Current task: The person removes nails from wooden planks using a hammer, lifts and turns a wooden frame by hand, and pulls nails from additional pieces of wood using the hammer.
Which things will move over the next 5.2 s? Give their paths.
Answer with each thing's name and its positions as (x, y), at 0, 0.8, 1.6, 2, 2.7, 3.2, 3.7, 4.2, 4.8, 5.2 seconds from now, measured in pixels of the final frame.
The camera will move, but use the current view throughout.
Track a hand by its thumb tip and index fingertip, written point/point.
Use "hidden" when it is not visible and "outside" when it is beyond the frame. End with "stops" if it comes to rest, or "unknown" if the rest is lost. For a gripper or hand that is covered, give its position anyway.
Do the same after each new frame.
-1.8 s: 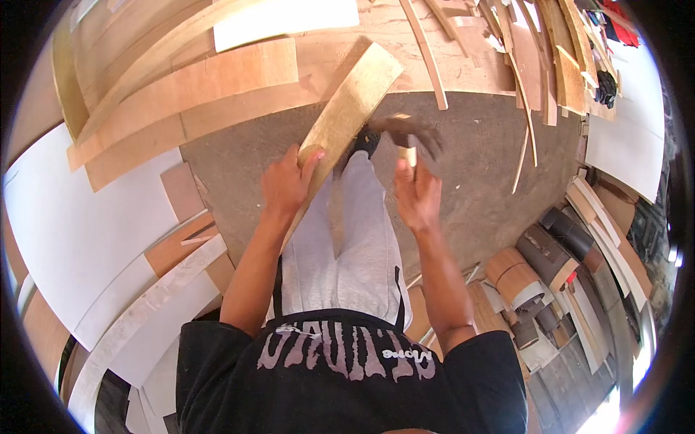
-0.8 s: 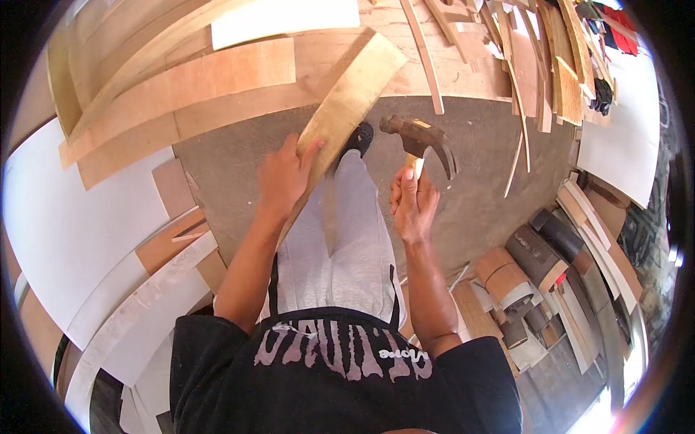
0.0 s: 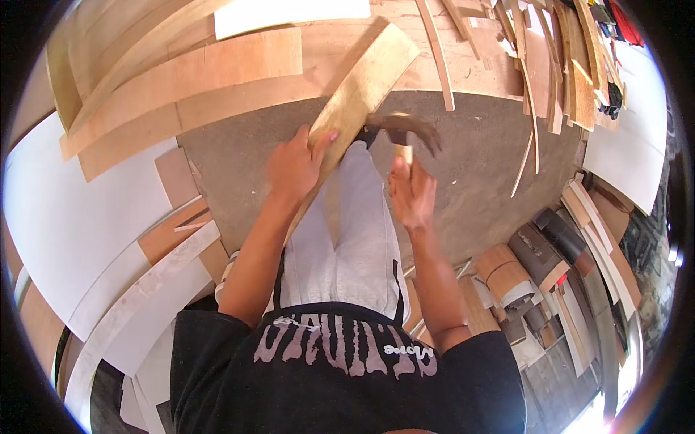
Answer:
claw hammer with wooden handle: (404, 153) (403, 147) (422, 152) (433, 157) (402, 158) (406, 162) (468, 194) (545, 194) (583, 177) (604, 84)
light wooden plank: (336, 126) (336, 129) (335, 130) (339, 130) (339, 132) (340, 133) (336, 136) (325, 116) (268, 102) hidden
left hand: (334, 134)/(309, 140) (336, 137)/(310, 144) (336, 135)/(311, 145) (340, 137)/(315, 145) (340, 136)/(316, 146) (340, 137)/(316, 149) (345, 161)/(310, 141) (316, 258)/(323, 146) (285, 258)/(335, 146) unknown
right hand: (398, 157)/(397, 176) (391, 153)/(404, 157) (408, 159)/(411, 165) (418, 165)/(422, 161) (393, 163)/(408, 175) (399, 172)/(403, 179) (474, 199)/(444, 210) (537, 205)/(521, 191) (573, 180)/(563, 163) (649, 94)/(526, 58)

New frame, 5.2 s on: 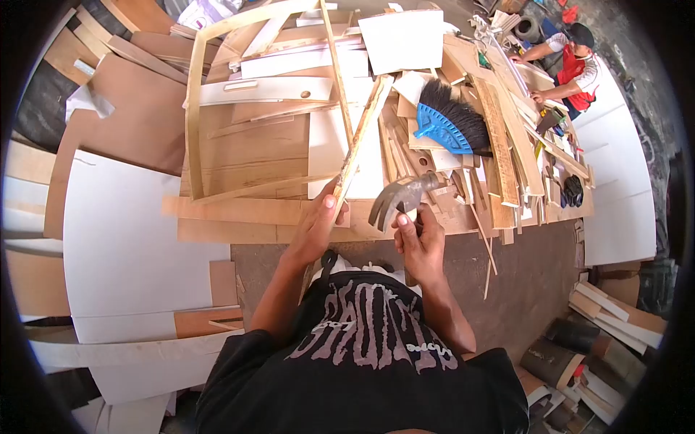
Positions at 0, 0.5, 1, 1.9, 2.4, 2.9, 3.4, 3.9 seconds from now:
claw hammer with wooden handle: (407, 214) (381, 193) (394, 187) (422, 165) (427, 146) (423, 152) (419, 145) (415, 154)
light wooden plank: (343, 187) (343, 169) (360, 172) (385, 162) (390, 146) (383, 147) stops
left hand: (332, 195)/(348, 183) (337, 180)/(341, 151) (359, 182)/(354, 161) (396, 171)/(379, 152) (402, 154)/(384, 142) (381, 166)/(380, 134) (380, 156)/(374, 127) (374, 164)/(373, 128)
right hand: (401, 213)/(400, 215) (368, 195)/(375, 205) (383, 192)/(398, 194) (415, 170)/(426, 175) (421, 154)/(431, 155) (418, 156)/(425, 156) (412, 147)/(421, 147) (405, 158)/(418, 159)

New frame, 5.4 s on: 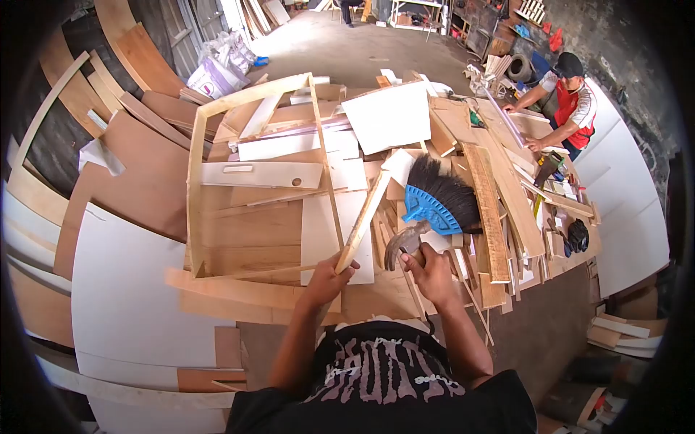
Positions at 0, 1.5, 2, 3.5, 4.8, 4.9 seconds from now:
claw hammer with wooden handle: (413, 252) (401, 262) (403, 248) (381, 221) (384, 238) (384, 240)
light wooden plank: (350, 250) (354, 272) (357, 260) (339, 233) (337, 239) (340, 243)
left hand: (352, 270)/(355, 263) (340, 299)/(350, 258) (343, 286)/(353, 248) (326, 257)/(336, 225) (333, 268)/(333, 230) (334, 270)/(335, 229)
right hand: (403, 255)/(415, 258) (389, 268)/(407, 262) (393, 255)/(411, 246) (372, 228)/(385, 223) (371, 243)/(386, 240) (369, 246)/(385, 244)

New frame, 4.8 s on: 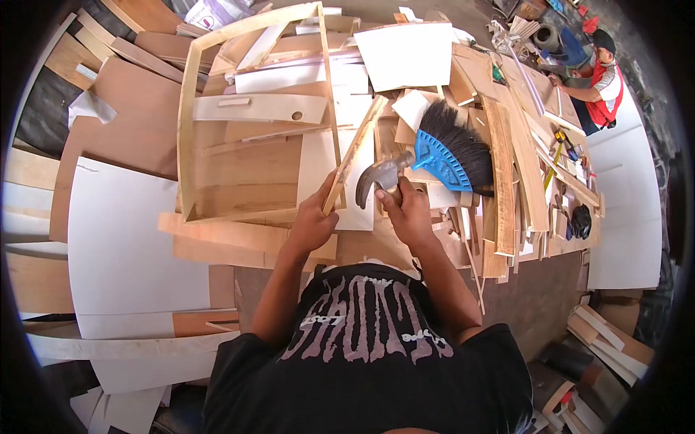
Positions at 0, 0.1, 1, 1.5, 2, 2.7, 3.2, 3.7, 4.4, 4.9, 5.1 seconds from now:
claw hammer with wooden handle: (391, 189) (391, 195) (379, 223) (383, 193) (389, 178) (388, 170) (406, 179) (412, 201) (372, 224) (362, 232) (342, 252)
light wooden plank: (338, 184) (340, 189) (334, 211) (338, 191) (344, 182) (339, 175) (320, 179) (319, 202) (294, 246) (276, 230) (268, 201)
left hand: (331, 216)/(334, 173) (332, 219)/(336, 173) (319, 239)/(327, 193) (325, 220)/(334, 172) (330, 207)/(341, 163) (322, 199)/(337, 156) (304, 200)/(318, 161) (310, 232)/(315, 191) (290, 275)/(294, 266) (278, 257)/(280, 249) (274, 221)/(276, 216)
right hand: (376, 193)/(392, 191) (374, 196)/(391, 195) (372, 222)/(389, 202) (381, 200)/(391, 175) (388, 190)/(394, 167) (381, 185)/(391, 158) (404, 192)/(411, 178) (402, 207)/(414, 202) (367, 224)/(377, 223) (363, 224)/(372, 210) (312, 239)/(320, 214)

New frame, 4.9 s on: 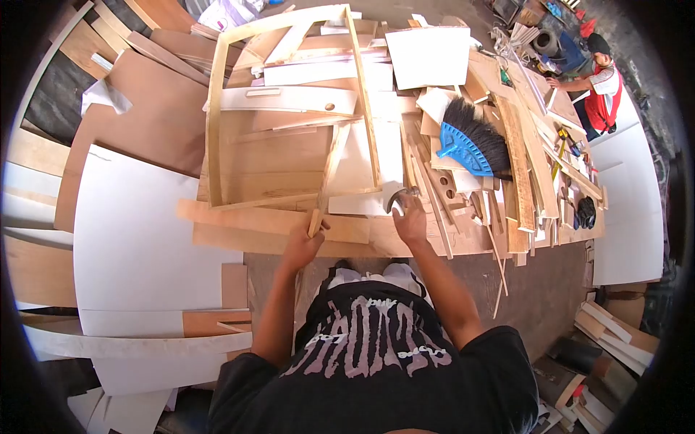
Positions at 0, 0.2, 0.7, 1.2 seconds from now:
light wooden plank: (320, 206) (321, 171) (317, 129) (351, 174)
left hand: (321, 232)/(323, 225) (326, 191)/(327, 186) (325, 142)/(330, 134) (320, 227)/(317, 217)
right hand: (397, 206)/(406, 192) (356, 214)/(363, 191) (341, 210)/(361, 172) (366, 212)/(381, 183)

